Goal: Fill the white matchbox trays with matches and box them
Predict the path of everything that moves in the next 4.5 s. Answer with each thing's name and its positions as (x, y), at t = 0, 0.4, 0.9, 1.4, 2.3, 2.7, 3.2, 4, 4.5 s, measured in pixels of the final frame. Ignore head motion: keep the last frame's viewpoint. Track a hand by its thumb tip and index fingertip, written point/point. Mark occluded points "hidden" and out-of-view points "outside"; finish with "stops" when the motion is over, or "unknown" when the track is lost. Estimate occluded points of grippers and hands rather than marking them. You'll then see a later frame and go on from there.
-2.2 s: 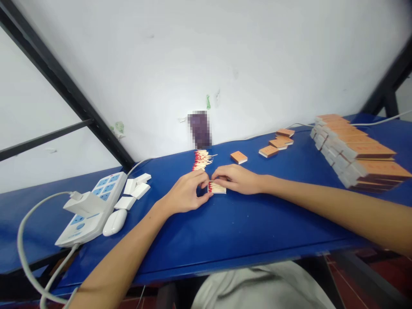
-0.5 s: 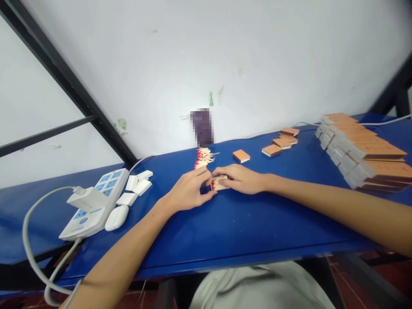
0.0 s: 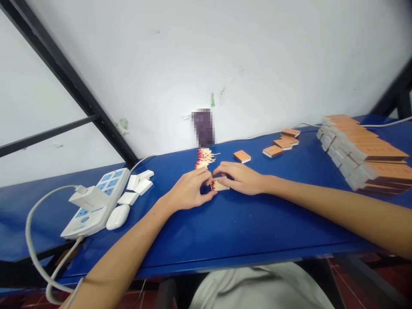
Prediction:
left hand: (214, 192)/(207, 188) (201, 173)/(196, 176) (194, 174)/(197, 171) (196, 174)/(201, 172) (199, 178)/(200, 181) (193, 170)/(196, 171) (193, 173)/(197, 171) stops
right hand: (218, 181)/(214, 179) (219, 176)/(217, 177) (220, 193)/(217, 183) (213, 171)/(208, 169) (209, 172)/(203, 172) stops

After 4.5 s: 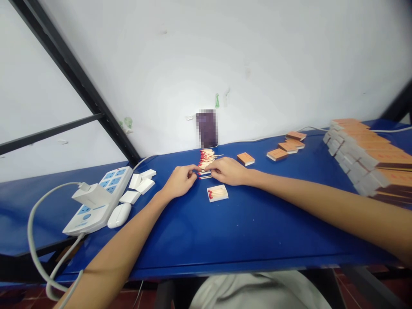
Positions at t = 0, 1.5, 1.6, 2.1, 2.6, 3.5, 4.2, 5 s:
left hand: (194, 175)/(202, 171) (204, 173)/(203, 176) (204, 173)/(203, 175) (203, 174)/(204, 176) (203, 173)/(203, 176) (202, 175)/(203, 175) (201, 175)/(203, 175) (198, 172)/(201, 170)
right hand: (213, 172)/(203, 171) (213, 173)/(203, 172) (213, 173)/(203, 171) (214, 172)/(204, 172) (215, 173)/(206, 177) (211, 175)/(211, 175) (211, 172)/(213, 176) (213, 171)/(207, 172)

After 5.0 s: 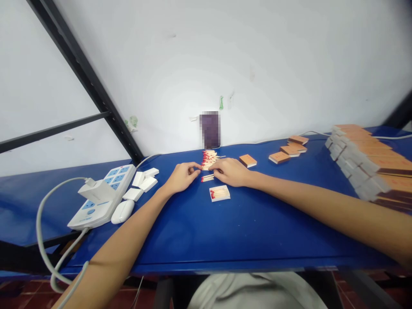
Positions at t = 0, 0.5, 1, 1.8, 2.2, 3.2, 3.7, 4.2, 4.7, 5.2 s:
left hand: (201, 172)/(203, 170) (200, 173)/(204, 171) (200, 173)/(203, 172) (197, 173)/(202, 171) (197, 174)/(203, 173) (203, 179)/(203, 178) (204, 180)/(203, 179) (206, 178)/(203, 179) (208, 179)/(205, 176) (210, 178)/(206, 176)
right hand: (215, 171)/(209, 172) (216, 171)/(210, 173) (216, 171)/(209, 172) (216, 172)/(207, 170) (215, 172)/(209, 172) (212, 177)/(214, 182) (213, 177)/(213, 180) (214, 176)/(216, 178) stops

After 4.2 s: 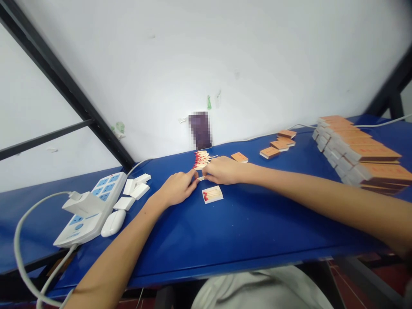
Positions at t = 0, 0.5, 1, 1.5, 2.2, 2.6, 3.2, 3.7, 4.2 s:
small bunch of red-tipped matches: (202, 179) (203, 177) (202, 177) (203, 177) (209, 187) stops
left hand: (199, 180)/(196, 181) (200, 180)/(198, 178) (203, 180)/(199, 178) (203, 180)/(200, 180) (212, 190)/(205, 194) (206, 187)/(206, 187) (207, 190)/(205, 193) (202, 186)/(210, 190) (203, 188)/(209, 190)
right hand: (207, 177)/(209, 179) (207, 177)/(207, 177) (207, 178)/(207, 177) (207, 178)/(210, 178) (215, 190)/(219, 191) (217, 191)/(218, 191) (217, 191)/(224, 193) (218, 188)/(221, 192) (215, 190)/(221, 192)

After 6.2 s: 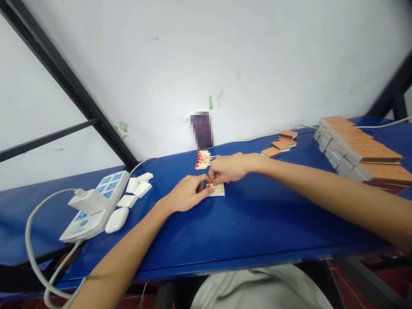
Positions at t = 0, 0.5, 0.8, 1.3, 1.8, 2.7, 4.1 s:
left hand: (213, 190)/(210, 190) (212, 191)/(212, 183) (214, 192)/(211, 185) (216, 196)/(209, 190) stops
right hand: (217, 185)/(221, 188) (221, 194)/(226, 187) (218, 191)/(226, 188) (219, 193)/(223, 189) (219, 190)/(224, 189) (218, 193)/(224, 190) (213, 182)/(224, 186)

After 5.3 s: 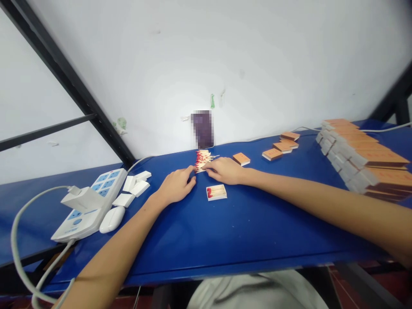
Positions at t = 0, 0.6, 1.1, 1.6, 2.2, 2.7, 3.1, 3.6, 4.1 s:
right hand: (208, 172)/(203, 171) (210, 172)/(205, 173) (209, 172)/(200, 167) (209, 172)/(200, 170) (208, 173)/(199, 173) (205, 175)/(203, 175) (206, 175)/(206, 174) (206, 171)/(209, 173) (211, 173)/(213, 173)

